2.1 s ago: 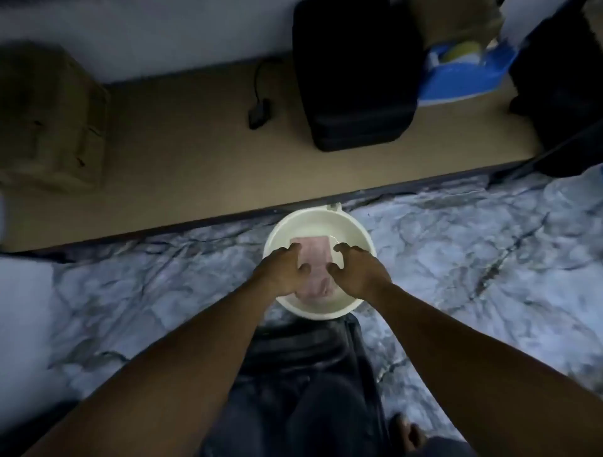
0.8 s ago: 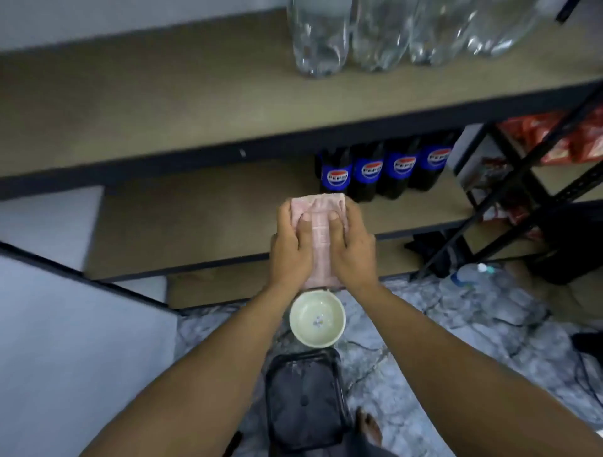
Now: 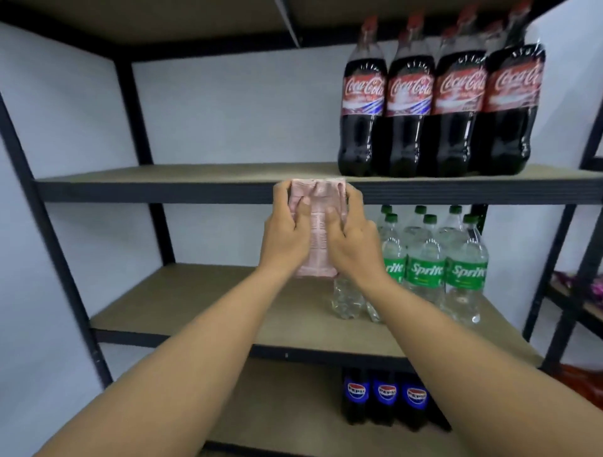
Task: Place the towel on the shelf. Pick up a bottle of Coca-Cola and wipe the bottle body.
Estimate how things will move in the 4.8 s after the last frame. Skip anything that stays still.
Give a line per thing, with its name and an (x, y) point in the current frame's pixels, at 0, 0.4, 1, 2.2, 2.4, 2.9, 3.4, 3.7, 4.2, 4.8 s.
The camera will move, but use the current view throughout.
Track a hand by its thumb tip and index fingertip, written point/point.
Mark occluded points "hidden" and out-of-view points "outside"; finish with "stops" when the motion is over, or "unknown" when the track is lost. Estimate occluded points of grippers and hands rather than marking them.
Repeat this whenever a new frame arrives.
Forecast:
pink towel: (318, 227) (298, 145) (304, 153) (307, 157) (308, 158) (308, 158) (308, 158) (308, 158) (308, 158) (297, 166)
Coca-Cola bottle: (363, 102) (363, 102) (363, 102) (363, 102) (363, 102) (357, 100) (350, 95) (317, 78) (261, 93) (255, 95)
left hand: (304, 196)/(299, 183) (293, 116)/(285, 104) (302, 149)/(303, 133) (303, 154)/(303, 149) (322, 123)/(321, 119) (353, 80)/(343, 75) (345, 91)/(341, 57) (309, 70)/(302, 37) (251, 64)/(250, 60) (243, 58)/(243, 73)
right hand: (332, 208)/(340, 185) (313, 126)/(321, 103) (318, 150)/(323, 131) (339, 139)/(339, 138) (361, 124)/(368, 121) (365, 96)/(389, 88) (347, 87)/(374, 67) (315, 73)/(341, 53) (257, 69)/(278, 69) (296, 163)/(305, 166)

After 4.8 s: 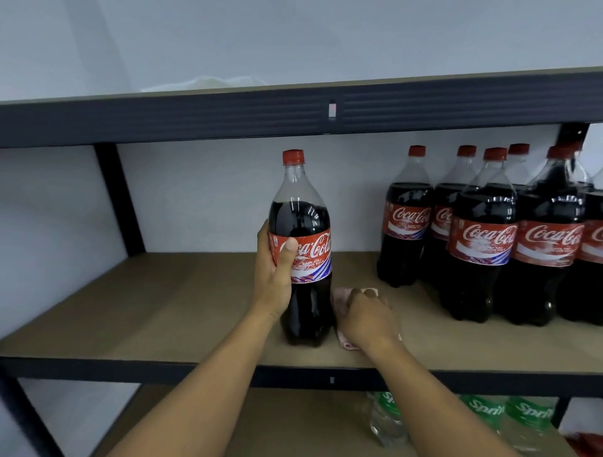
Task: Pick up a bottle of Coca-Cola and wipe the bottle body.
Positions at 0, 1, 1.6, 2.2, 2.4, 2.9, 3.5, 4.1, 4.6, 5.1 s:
pink towel: (347, 316) (351, 233) (362, 223) (364, 209) (357, 191) (362, 288) (358, 179) (362, 186) (369, 248) (369, 275)
Coca-Cola bottle: (302, 254) (323, 254) (331, 252) (334, 250) (334, 250) (337, 250) (338, 251) stops
left hand: (299, 235)/(283, 218) (329, 237)/(309, 213) (328, 232)/(309, 207) (340, 238)/(304, 210) (332, 238)/(304, 210) (327, 238)/(303, 214) (336, 232)/(319, 211) (335, 234)/(316, 213) (339, 234)/(321, 210) (344, 237)/(321, 212)
right hand: (344, 308)/(350, 301) (347, 213)/(353, 192) (360, 200)/(358, 188) (360, 192)/(363, 178) (354, 189)/(364, 165) (361, 273)/(367, 252) (349, 170)/(364, 142) (361, 169)/(359, 155) (374, 223)/(362, 218) (370, 257)/(369, 237)

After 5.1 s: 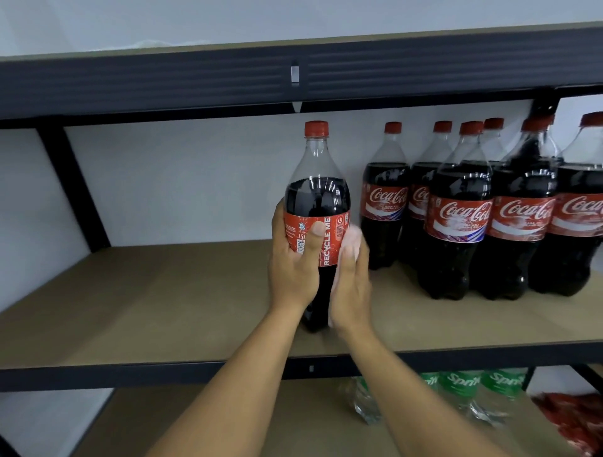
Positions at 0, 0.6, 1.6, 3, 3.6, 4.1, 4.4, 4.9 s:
pink towel: (346, 259) (352, 242) (337, 186) (345, 179) (344, 170) (341, 156) (359, 248) (351, 252)
Coca-Cola bottle: (317, 236) (322, 234) (317, 237) (322, 234) (327, 234) stops
left hand: (317, 220)/(294, 194) (314, 221)/(290, 193) (314, 212)/(297, 189) (326, 209)/(282, 179) (325, 214)/(296, 188) (320, 212)/(295, 192) (315, 211)/(296, 188) (327, 210)/(307, 186)
right hand: (347, 240)/(345, 219) (351, 231)/(354, 207) (327, 177)/(349, 151) (347, 174)/(351, 150) (340, 165)/(354, 139) (332, 151)/(347, 125) (358, 241)/(359, 216) (347, 247)/(369, 215)

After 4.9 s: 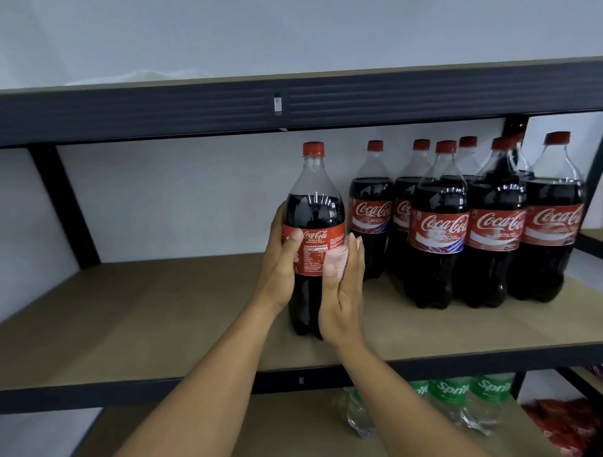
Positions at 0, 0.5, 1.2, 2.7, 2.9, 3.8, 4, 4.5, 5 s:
pink towel: (335, 265) (339, 256) (337, 275) (328, 194) (326, 181) (340, 254) (322, 164) (347, 233) (342, 278)
left hand: (311, 226)/(293, 202) (319, 227)/(295, 202) (308, 227)/(286, 202) (300, 225)/(286, 205) (303, 225)/(285, 204) (301, 232)/(281, 204) (302, 229)/(281, 203) (318, 223)/(297, 202) (323, 226)/(291, 199)
right hand: (331, 260)/(352, 230) (326, 253)/(349, 220) (339, 250)/(339, 230) (325, 189)/(332, 167) (327, 178)/(328, 157) (338, 238)/(344, 216) (324, 157)/(327, 136) (346, 218)/(351, 197) (349, 256)/(349, 232)

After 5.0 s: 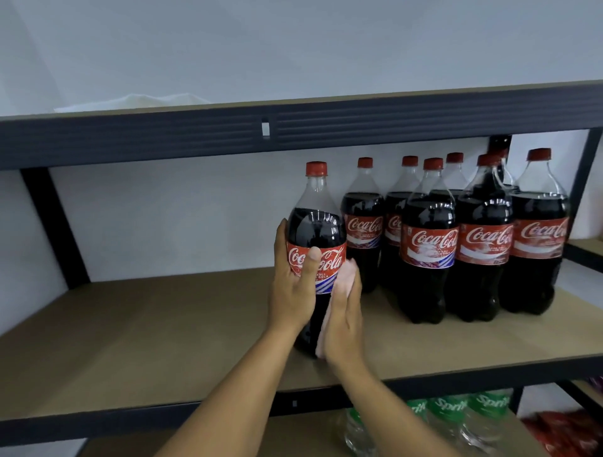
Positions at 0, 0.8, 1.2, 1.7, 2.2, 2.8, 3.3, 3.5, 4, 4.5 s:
pink towel: (336, 297) (450, 207) (467, 208) (468, 208) (462, 203) (459, 198) (444, 190) (434, 186) (414, 179) (409, 185)
Coca-Cola bottle: (316, 267) (384, 274) (396, 280) (401, 285) (397, 281) (396, 275) (387, 274) (378, 272) (369, 269) (359, 271)
left hand: (316, 245)/(284, 218) (399, 276)/(378, 220) (429, 294)/(398, 229) (430, 300)/(399, 234) (430, 299)/(395, 229) (431, 301)/(399, 235) (425, 300)/(383, 231) (406, 296)/(381, 233) (397, 289)/(368, 230) (388, 282)/(356, 226)
right hand: (342, 274)/(342, 250) (448, 169)/(442, 159) (465, 179)/(461, 171) (461, 196)/(459, 192) (456, 191)/(453, 187) (452, 186)/(450, 185) (435, 180)/(436, 179) (417, 183)/(418, 175) (396, 177)/(399, 170) (406, 171)/(408, 156)

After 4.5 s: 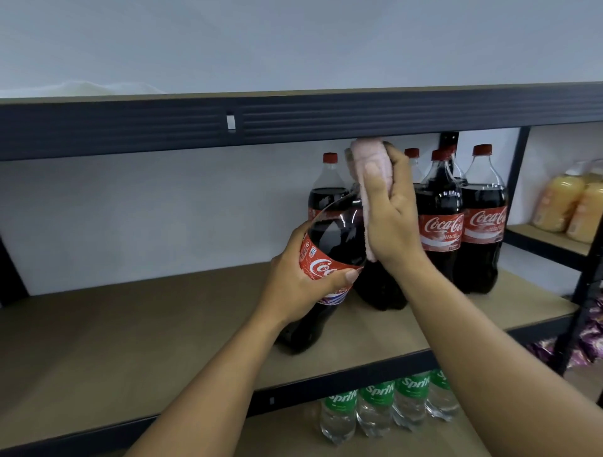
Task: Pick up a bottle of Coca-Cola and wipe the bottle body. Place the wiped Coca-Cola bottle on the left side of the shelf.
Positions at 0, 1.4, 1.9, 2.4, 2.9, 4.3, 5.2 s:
pink towel: (370, 179) (352, 315) (352, 315) (352, 315) (352, 315) hidden hidden
Coca-Cola bottle: (328, 264) (287, 262) (277, 263) (211, 271) (107, 284) (1, 271) outside
left hand: (356, 272)/(323, 220) (295, 244)/(275, 225) (280, 290)/(252, 250) (214, 298)/(190, 262) (104, 312)/(89, 275) outside (4, 320)/outside
right hand: (368, 165)/(369, 151) (301, 284)/(305, 258) (287, 287)/(302, 257) (222, 296)/(233, 262) (112, 306)/(134, 275) (10, 320)/(42, 295) (21, 318)/(42, 292)

